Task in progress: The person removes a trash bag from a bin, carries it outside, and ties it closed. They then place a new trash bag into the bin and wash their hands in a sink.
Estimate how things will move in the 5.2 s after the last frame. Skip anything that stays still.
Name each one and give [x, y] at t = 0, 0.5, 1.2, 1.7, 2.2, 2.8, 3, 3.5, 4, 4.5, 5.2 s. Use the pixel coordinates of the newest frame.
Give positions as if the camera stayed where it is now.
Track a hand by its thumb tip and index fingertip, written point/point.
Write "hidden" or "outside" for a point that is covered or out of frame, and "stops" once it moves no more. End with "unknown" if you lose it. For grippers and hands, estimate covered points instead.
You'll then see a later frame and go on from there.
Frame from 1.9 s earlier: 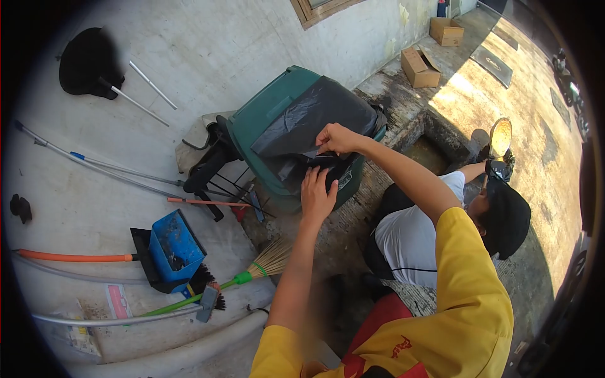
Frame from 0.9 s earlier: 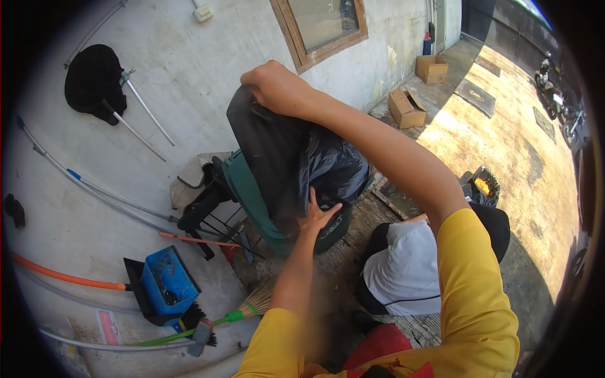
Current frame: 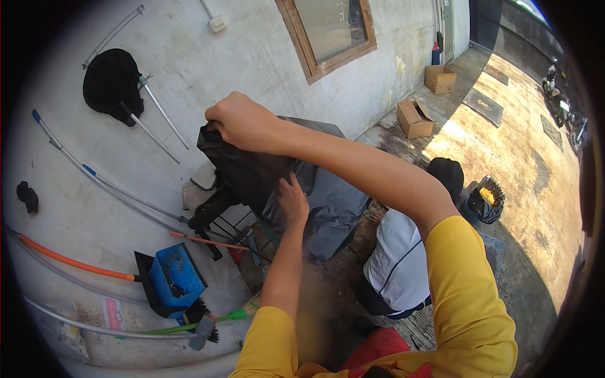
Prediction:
black plastic trash bag: [260, 172] [251, 108] [180, 272] outside outside hidden hidden hidden hidden outside outside
left hand: [302, 190]/[290, 169] [288, 202]/[277, 183] [266, 243]/[255, 235] outside outside unknown
right hand: [214, 118]/[219, 118] outside unknown

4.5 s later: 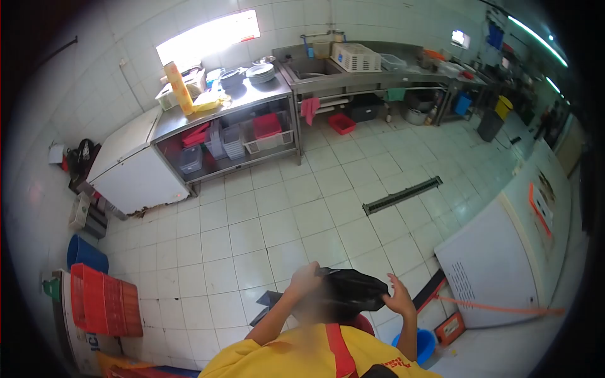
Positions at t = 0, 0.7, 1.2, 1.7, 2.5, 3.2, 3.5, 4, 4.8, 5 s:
black plastic trash bag: [342, 291] [385, 195] [410, 165] [425, 141] [431, 105] [452, 107] [452, 110] [485, 98] [500, 106] [510, 91]
left hand: [320, 273]/[317, 267] [355, 196]/[353, 192] [399, 137]/[397, 134] [396, 131]/[393, 134] [424, 98]/[424, 99] [444, 98]/[442, 97] [441, 103]/[439, 106] [473, 88]/[473, 89] [490, 94]/[490, 94] [498, 87]/[496, 82]
right hand: [379, 293]/[385, 275] [424, 187]/[424, 183] [436, 189]/[436, 191] [455, 144]/[452, 143] [451, 109]/[449, 112] [467, 116]/[467, 118] [465, 112]/[467, 118] [502, 106]/[504, 107] [514, 117]/[514, 118] [519, 97]/[522, 99]

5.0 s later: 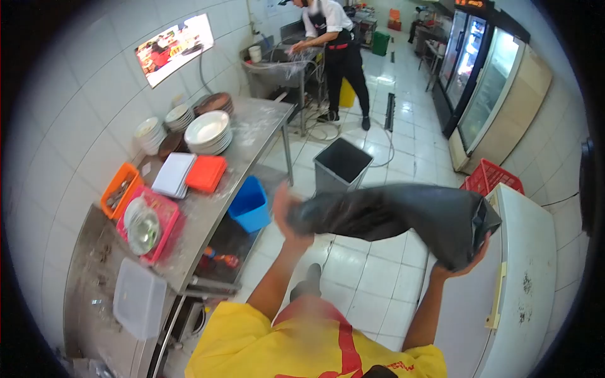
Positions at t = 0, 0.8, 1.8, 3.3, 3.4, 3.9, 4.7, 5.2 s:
black plastic trash bag: [397, 215] [374, 165] [363, 110] [348, 171] [344, 158] [336, 146] [335, 156] [337, 165]
left hand: [313, 208]/[296, 189] [354, 161]/[352, 164] [345, 95]/[340, 93] [338, 160]/[333, 160] [333, 155]/[330, 155] [330, 154]/[322, 147] [304, 172]/[308, 175] [328, 181]/[328, 185]
right hand: [463, 244]/[478, 229] [401, 140]/[404, 133] [373, 131]/[373, 134] [347, 183]/[347, 184] [347, 164]/[347, 164] [351, 141]/[351, 142] [347, 136]/[351, 140] [357, 157]/[360, 160]

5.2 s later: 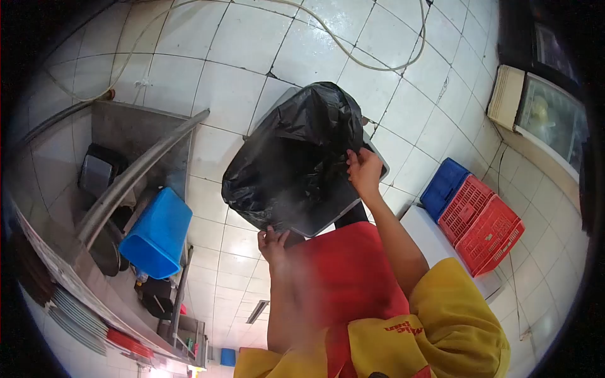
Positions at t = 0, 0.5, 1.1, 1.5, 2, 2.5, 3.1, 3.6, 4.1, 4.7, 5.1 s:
black plastic trash bag: [293, 156] [328, 174] [323, 177] [312, 178] [306, 178] [303, 177] [297, 184] [283, 184] [291, 159] [283, 149] [80, 21]
gray rectangular trash bin: [307, 163] [307, 163] [321, 177] [314, 181] [308, 185] [304, 183] [296, 187] [284, 173] [285, 151] [268, 139] [92, 21]
left hand: [268, 227]/[270, 226] [290, 227]/[294, 219] [291, 237]/[297, 223] [298, 236]/[303, 230] [305, 235]/[308, 231] [308, 232]/[308, 226] [274, 226]/[271, 218] [233, 194]/[246, 182] [265, 209]/[271, 197] [296, 209]/[291, 204] [219, 120]/[206, 127]
right hand: [352, 150]/[357, 158] [393, 157]/[392, 168] [388, 156]/[385, 164] [382, 158]/[371, 159] [337, 219]/[335, 221] [337, 213]/[333, 211] [392, 164]/[396, 155] [325, 93]/[322, 103] [351, 105]/[350, 119] [387, 137]/[361, 144] [286, 40]/[284, 45]

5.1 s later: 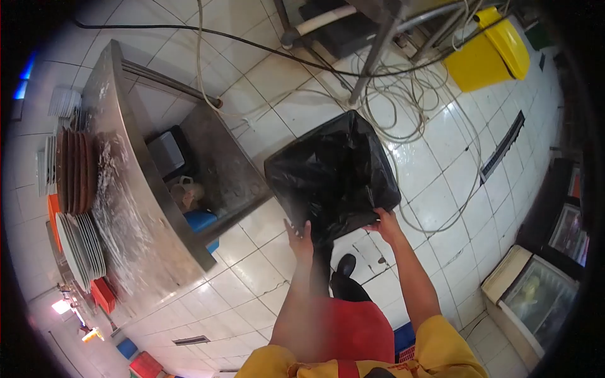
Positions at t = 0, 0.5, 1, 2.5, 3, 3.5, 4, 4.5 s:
black plastic trash bag: [333, 177] [241, 91] [217, 53] [222, 68] stops
gray rectangular trash bin: [333, 177] [244, 94] [220, 55] [242, 71] stops
left hand: [308, 225]/[294, 220] [285, 257]/[285, 257] [334, 270]/[330, 266] [490, 221]/[489, 209] [503, 163]/[498, 161] [554, 114]/[552, 115] [542, 111]/[539, 120] [561, 87]/[557, 89]
right hand: [376, 206]/[372, 204] [280, 109]/[278, 111] [251, 54]/[257, 68] [526, 264]/[523, 265] [516, 241]/[513, 245] [555, 193]/[554, 194] [569, 127]/[567, 129] [540, 69]/[539, 70]

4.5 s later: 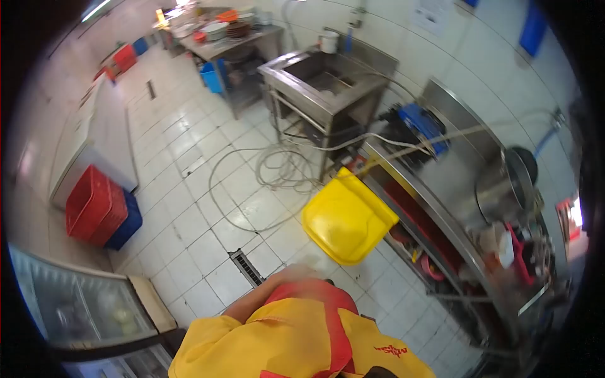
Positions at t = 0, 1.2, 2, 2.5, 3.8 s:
left hand: [313, 268]/[311, 267] [212, 174]/[212, 180] [289, 69]/[291, 73] [327, 80]/[329, 85] [321, 83]/[324, 80]
right hand: [365, 310]/[364, 312] [275, 128]/[272, 132] [340, 111]/[337, 112] [328, 74]/[329, 80] [323, 84]/[322, 87]

